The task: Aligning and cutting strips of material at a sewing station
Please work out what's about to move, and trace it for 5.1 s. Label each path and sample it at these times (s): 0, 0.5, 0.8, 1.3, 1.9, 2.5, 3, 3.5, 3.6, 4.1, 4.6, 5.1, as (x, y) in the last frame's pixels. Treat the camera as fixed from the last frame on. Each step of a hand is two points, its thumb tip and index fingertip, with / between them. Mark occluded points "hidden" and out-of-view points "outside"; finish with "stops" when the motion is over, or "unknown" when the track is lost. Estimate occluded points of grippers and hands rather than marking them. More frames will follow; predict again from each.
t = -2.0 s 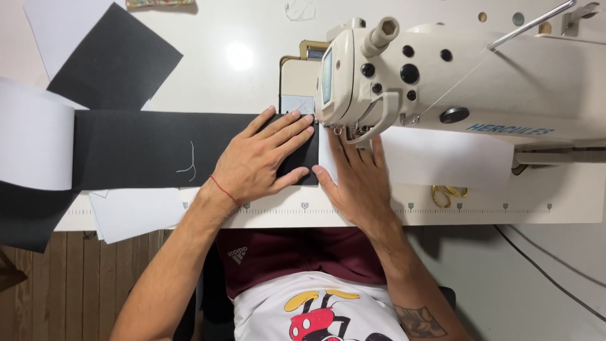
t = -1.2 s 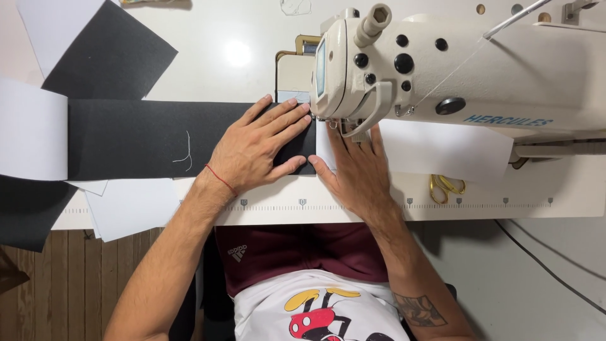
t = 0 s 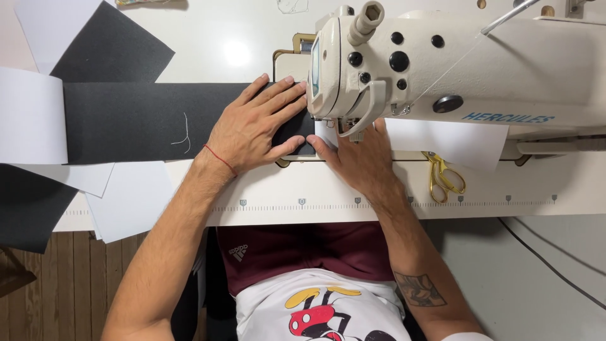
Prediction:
black and white sewn strip: (196, 121) (195, 109) (195, 104) (197, 93) (197, 89) (197, 89) (195, 84) (193, 75) stops
gold-handled scissors: (437, 165) (437, 165) (437, 165) (437, 165) (437, 165) (437, 165) (437, 165) (437, 165) (437, 165) (437, 165) (437, 165) (473, 208)
sewing machine reverse lever: (559, 146) (559, 146) (559, 146) (559, 146) (559, 146) (559, 146) (559, 146) (559, 146) (568, 146) (533, 151) (562, 149) (555, 150)
left hand: (305, 137)/(313, 96) (305, 128)/(314, 88) (306, 129)/(316, 82) (306, 125)/(316, 75) (310, 115)/(318, 73) (312, 116)/(317, 75) (311, 108)/(320, 62) (309, 105)/(319, 60) (309, 105)/(318, 61) (307, 101)/(317, 60) (310, 105)/(319, 62) (296, 72)/(292, 49)
right hand: (307, 137)/(331, 106) (308, 131)/(321, 123) (308, 131)/(325, 98) (313, 128)/(329, 89) (319, 152)/(317, 126) (320, 151)/(319, 125) (319, 154)/(321, 123) (504, 173)/(539, 156) (498, 169)/(547, 149) (489, 163)/(496, 153) (494, 179)/(521, 164) (445, 197)/(455, 178)

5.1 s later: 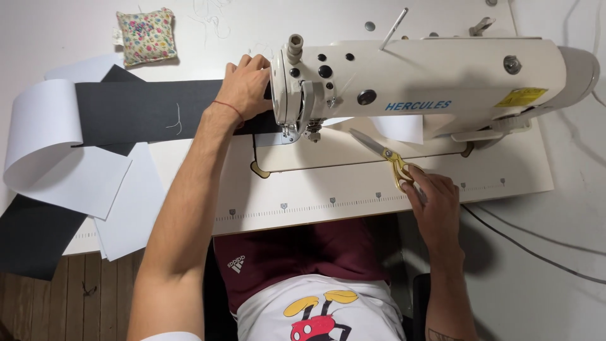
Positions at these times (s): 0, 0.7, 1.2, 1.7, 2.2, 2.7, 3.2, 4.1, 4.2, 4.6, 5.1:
black and white sewn strip: (185, 110) (148, 142) (185, 180) (194, 189) (199, 191) (195, 192) (195, 197) (202, 192) (202, 192) (212, 189) (148, 194)
gold-handled scissors: (392, 157) (397, 182) (255, 207) (269, 196) (228, 195) (216, 188) (206, 168) (377, 199) (384, 199) (389, 177) (388, 150)
left hand: (270, 102)/(264, 86) (251, 94)/(245, 66) (191, 120)/(176, 100) (200, 140)/(189, 122) (181, 144)/(187, 139) (166, 136)/(170, 142) (171, 146)/(172, 149) (271, 59)/(284, 32) (275, 68)/(292, 36) (274, 74)/(283, 53) (268, 74)/(278, 56)
right hand: (405, 186)/(409, 169) (397, 206)/(396, 194) (279, 209)/(246, 235) (284, 201)/(261, 217) (258, 192)/(227, 227) (250, 187)/(224, 222) (229, 179)/(214, 200) (373, 236)/(375, 229) (386, 230)/(381, 223) (389, 203)/(383, 201) (387, 177)/(399, 161)

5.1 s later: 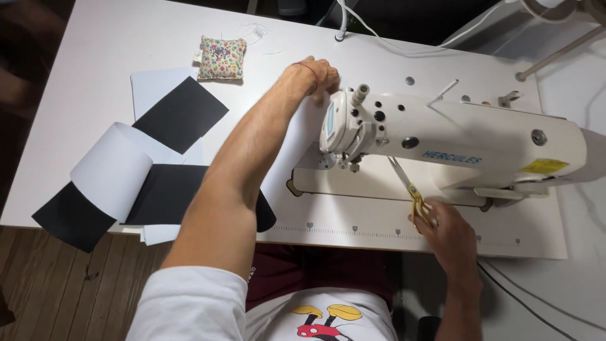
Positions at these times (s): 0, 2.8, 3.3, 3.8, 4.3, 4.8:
black and white sewn strip: (189, 194) (191, 282) (256, 217) (257, 200) (255, 202) (252, 201)
right hand: (411, 219)/(424, 206) outside (414, 251)/(383, 215) (380, 211)/(356, 194) (346, 238)/(348, 207) (344, 225)/(339, 204)

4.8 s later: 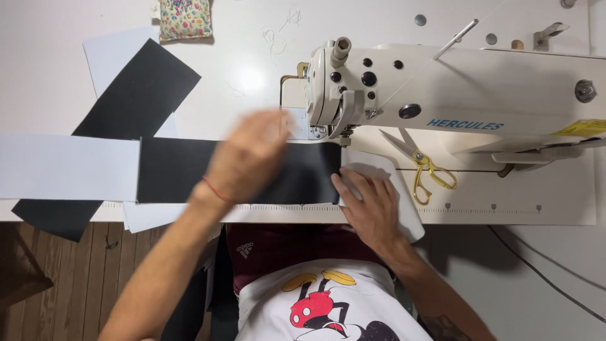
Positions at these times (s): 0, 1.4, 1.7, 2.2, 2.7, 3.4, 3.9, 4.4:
black and white sewn strip: (241, 172) (226, 169) (221, 173) (219, 175) (210, 166) (211, 168) (212, 166) (224, 162)
left hand: (284, 135)/(293, 127) (322, 210)/(313, 192) (311, 194)/(318, 170) (309, 193)/(318, 166) (311, 147)/(309, 124) (306, 132)/(305, 134) (300, 124)/(299, 128) (244, 72)/(248, 72)
right hand: (340, 196)/(332, 176) (306, 217)/(330, 182) (319, 211)/(334, 168) (316, 198)/(318, 164) (309, 191)/(313, 158) (308, 192)/(312, 158) (309, 192)/(313, 158) (308, 185)/(311, 150)

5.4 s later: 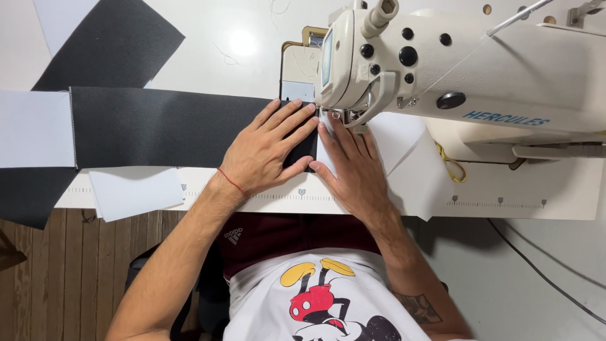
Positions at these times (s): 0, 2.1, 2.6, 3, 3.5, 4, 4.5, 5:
sewing machine reverse lever: (554, 152) (554, 152) (554, 152) (554, 152) (540, 151) (540, 151) (541, 152) (522, 156)

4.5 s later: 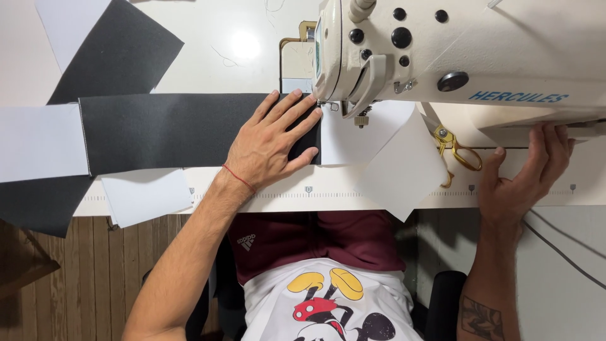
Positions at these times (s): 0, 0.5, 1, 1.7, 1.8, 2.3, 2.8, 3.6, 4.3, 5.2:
black and white sewn strip: (201, 131) (202, 131) (201, 130) (202, 132) (203, 134) (201, 131) (201, 127) (202, 108) (204, 95) (203, 75)
sewing machine reverse lever: (565, 133) (544, 139) (547, 137) (584, 130) (577, 133) stops
left hand: (316, 149)/(321, 110) (317, 150)/(322, 111) (317, 149)/(322, 111) (317, 154)/(323, 114) (317, 153)/(323, 113) (317, 149)/(317, 110) (318, 147)/(316, 109) (317, 129)/(317, 85) (314, 117)/(317, 76) (314, 100)/(322, 56)
right hand: (507, 149)/(536, 129) (510, 149)/(510, 136) (512, 147)/(509, 136) (509, 150)/(543, 128) (498, 156)/(522, 134) (322, 143)/(336, 110) (324, 144)/(340, 111) (324, 131)/(347, 118) (330, 117)/(339, 96) (337, 112)/(341, 84)

